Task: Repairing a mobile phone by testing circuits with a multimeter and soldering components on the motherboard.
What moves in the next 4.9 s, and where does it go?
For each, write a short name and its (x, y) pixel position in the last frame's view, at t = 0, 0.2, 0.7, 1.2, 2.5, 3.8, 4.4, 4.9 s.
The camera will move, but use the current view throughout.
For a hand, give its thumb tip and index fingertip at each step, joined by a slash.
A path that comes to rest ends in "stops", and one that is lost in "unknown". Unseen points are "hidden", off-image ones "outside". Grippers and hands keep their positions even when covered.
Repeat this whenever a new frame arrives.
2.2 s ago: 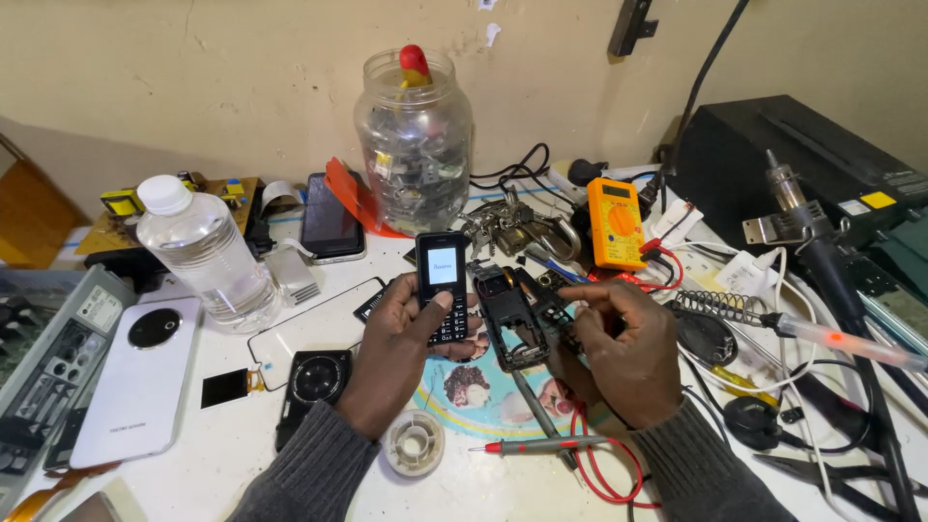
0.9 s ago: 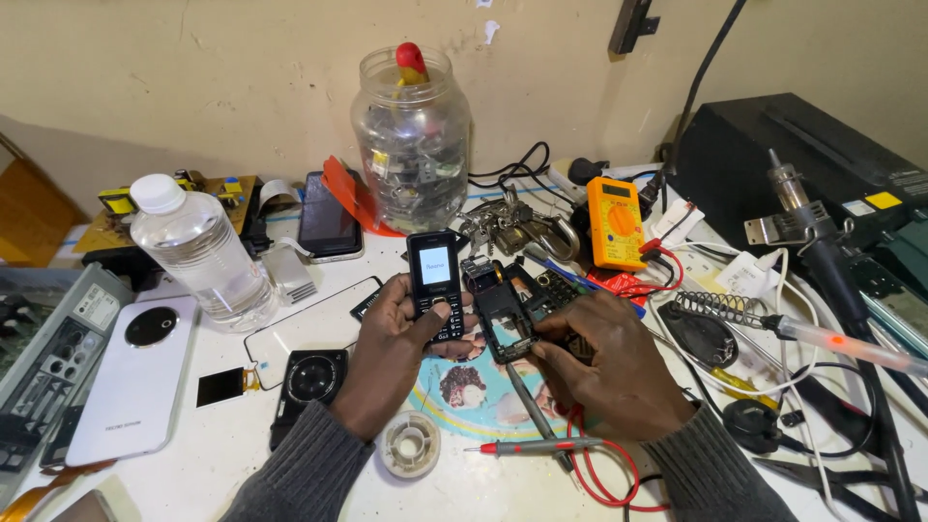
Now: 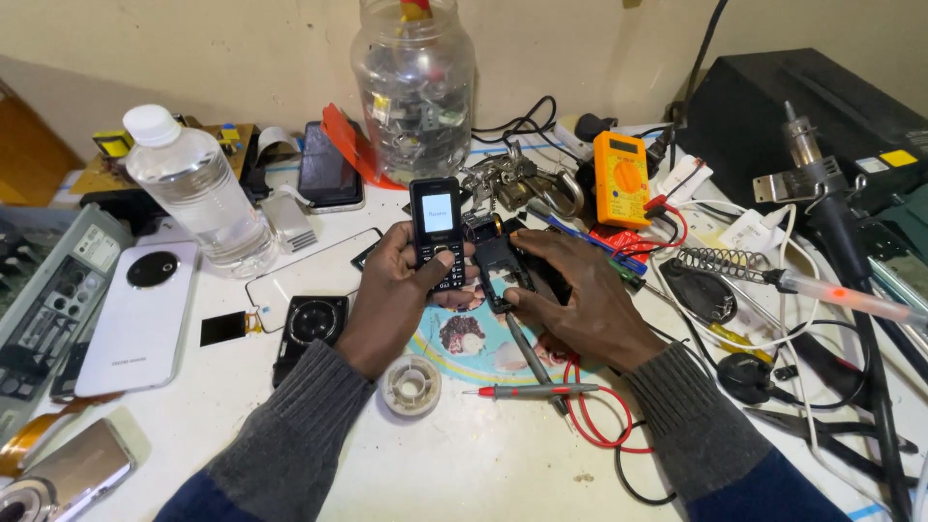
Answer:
black keypad phone with lit screen: (438, 233) (440, 234) (441, 233) (444, 234) (439, 233) (422, 232) (480, 225) (483, 229)
left hand: (451, 254)/(450, 231) (453, 255)/(451, 230) (458, 254)/(450, 226) (460, 256)/(452, 225) (451, 253)/(450, 229) (414, 226)/(413, 224) (484, 240)/(478, 212) (486, 244)/(482, 216)
right hand: (507, 293)/(511, 235) (507, 292)/(509, 233) (496, 388)/(517, 199) (499, 332)/(547, 238) (497, 328)/(594, 145) (562, 258)/(554, 248) (516, 215)/(503, 202) (517, 232)/(507, 226)

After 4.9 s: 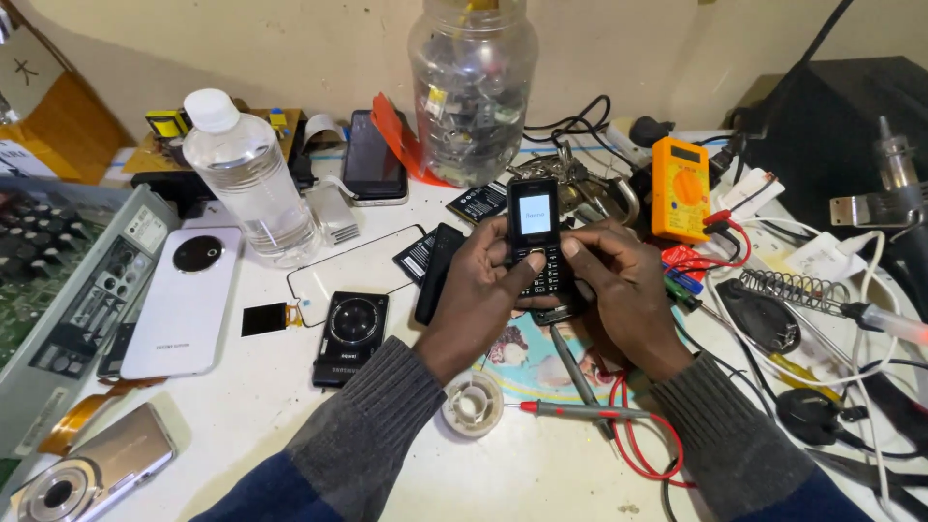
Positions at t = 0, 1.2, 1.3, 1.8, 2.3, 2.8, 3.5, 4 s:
black keypad phone with lit screen: (535, 236) (538, 228) (537, 229) (535, 226) (544, 232) (535, 240) (551, 238) (658, 243)
left hand: (541, 254)/(536, 223) (538, 237)/(537, 208) (540, 239)/(537, 207) (545, 237)/(539, 211) (554, 243)/(548, 211) (543, 259)/(530, 230) (561, 255)/(549, 229) (666, 258)/(660, 223)
right hand: (569, 242)/(559, 235) (569, 241)/(562, 230) (566, 244)/(560, 232) (563, 244)/(551, 232) (560, 246)/(557, 241) (556, 247)/(554, 245) (572, 250)/(575, 243) (676, 242)/(671, 251)

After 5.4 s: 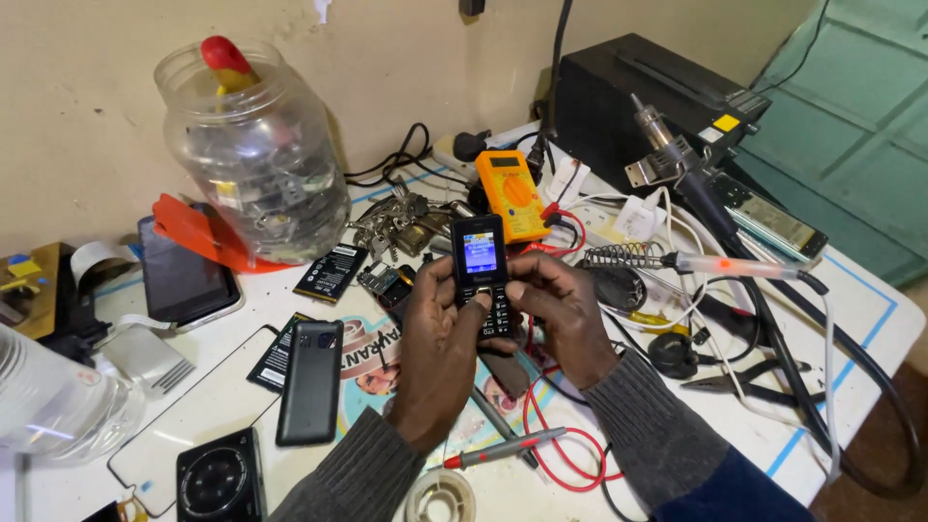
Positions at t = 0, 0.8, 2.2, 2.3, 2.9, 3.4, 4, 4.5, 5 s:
right hand: (512, 289)/(503, 278) (504, 292)/(489, 279) stops

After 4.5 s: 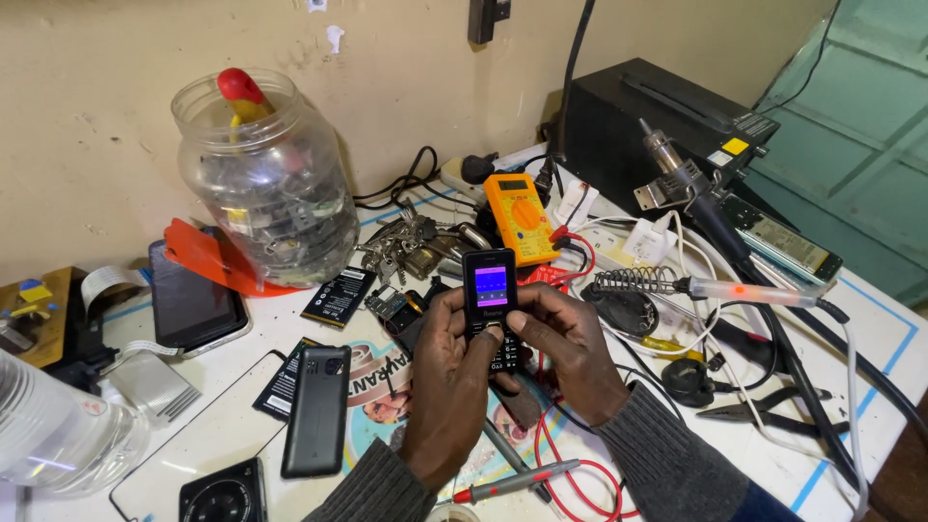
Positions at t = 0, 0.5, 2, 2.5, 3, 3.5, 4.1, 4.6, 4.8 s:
right hand: (511, 316)/(495, 309) (510, 316)/(494, 309) (513, 364)/(488, 308) (511, 313)/(491, 305) (507, 320)/(492, 308) stops

